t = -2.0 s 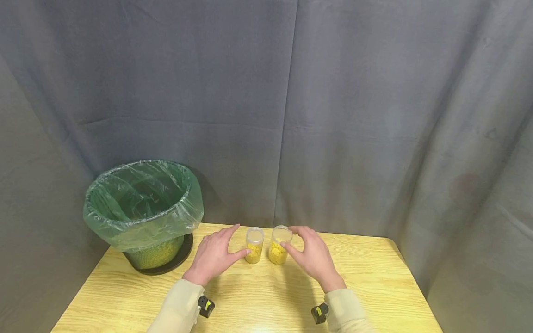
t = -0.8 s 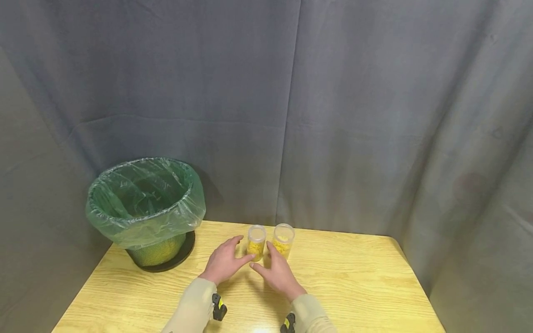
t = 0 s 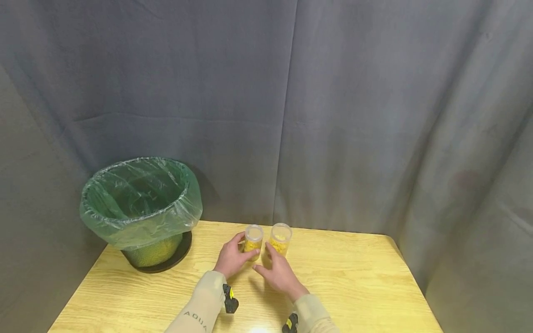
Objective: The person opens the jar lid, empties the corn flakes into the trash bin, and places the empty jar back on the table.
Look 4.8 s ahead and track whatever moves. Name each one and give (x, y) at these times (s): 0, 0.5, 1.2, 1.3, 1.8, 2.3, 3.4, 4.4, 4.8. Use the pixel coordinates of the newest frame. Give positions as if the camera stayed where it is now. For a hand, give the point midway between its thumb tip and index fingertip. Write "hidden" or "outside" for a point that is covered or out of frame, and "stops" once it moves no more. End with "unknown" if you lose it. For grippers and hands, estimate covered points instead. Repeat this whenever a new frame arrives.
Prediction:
clear plastic jar of corn flakes: (253, 244) (247, 243) (249, 243) (249, 244) (255, 247) (262, 255) (266, 265) (262, 263) (265, 268)
translucent round jar lid: (254, 232) (249, 232) (260, 235) (261, 235) (266, 235) (272, 242) (273, 252) stops
left hand: (256, 237) (251, 237) (255, 240) (255, 240) (263, 242) (274, 251) (280, 263) (274, 259) (279, 270)
right hand: (263, 249) (263, 246) (264, 236) (264, 234) (260, 238) (258, 237) (257, 251) stops

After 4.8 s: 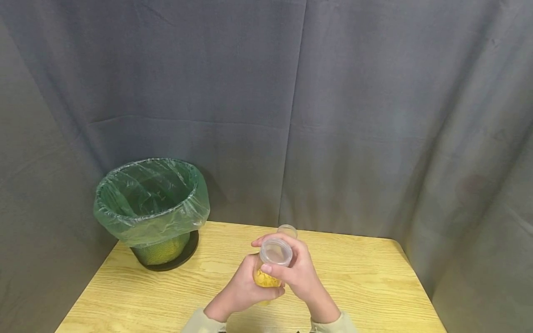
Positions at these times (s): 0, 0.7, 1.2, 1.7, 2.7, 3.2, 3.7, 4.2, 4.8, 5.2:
left hand: (285, 270) (280, 261) stops

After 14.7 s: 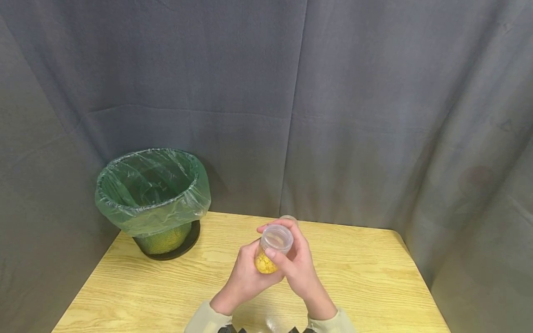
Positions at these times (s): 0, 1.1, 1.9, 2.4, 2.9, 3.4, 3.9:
clear plastic jar of corn flakes: (269, 254) (260, 251) (235, 237) (212, 228) (206, 224) (188, 211) (174, 205)
translucent round jar lid: (277, 237) (291, 230) (289, 235) (284, 243) (277, 245) (277, 246) (275, 250)
left hand: (285, 252) (274, 252) (251, 239) (232, 229) (226, 225) (208, 213) (195, 206)
right hand: (269, 233) (282, 227) (281, 233) (275, 243) (269, 243) (271, 240) (270, 245)

